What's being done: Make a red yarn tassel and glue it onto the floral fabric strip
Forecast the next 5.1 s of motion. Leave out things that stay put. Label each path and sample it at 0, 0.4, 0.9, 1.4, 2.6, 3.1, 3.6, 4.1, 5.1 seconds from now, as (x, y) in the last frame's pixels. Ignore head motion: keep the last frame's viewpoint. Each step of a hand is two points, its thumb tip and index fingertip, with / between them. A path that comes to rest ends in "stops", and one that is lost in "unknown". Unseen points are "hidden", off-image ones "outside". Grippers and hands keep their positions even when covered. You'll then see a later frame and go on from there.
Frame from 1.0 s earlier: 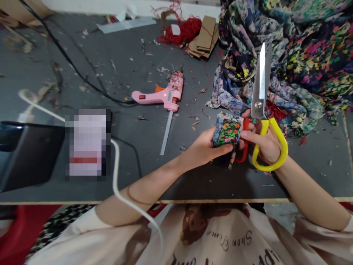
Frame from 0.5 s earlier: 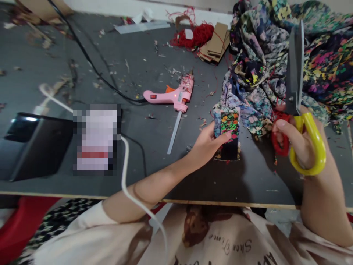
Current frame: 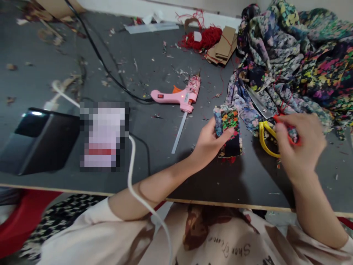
floral fabric strip: (228, 131) (232, 128) (234, 125) (238, 133) (244, 131) (237, 140) (238, 139) (248, 127) (250, 128)
left hand: (233, 128)/(231, 120) (242, 133)/(233, 126) (234, 123)/(227, 129) (217, 114)/(220, 119) (240, 140)/(250, 129) (244, 140)/(233, 141) (242, 142)/(237, 138) (243, 132)/(237, 143) (205, 109)/(214, 99)
right hand: (268, 128)/(266, 119) (233, 145)/(235, 129) (234, 140)/(232, 129) (247, 133)/(243, 130) (257, 125)/(256, 131) (242, 135)/(246, 129) (243, 129)/(246, 130) (263, 118)/(263, 119) (249, 123)/(247, 123)

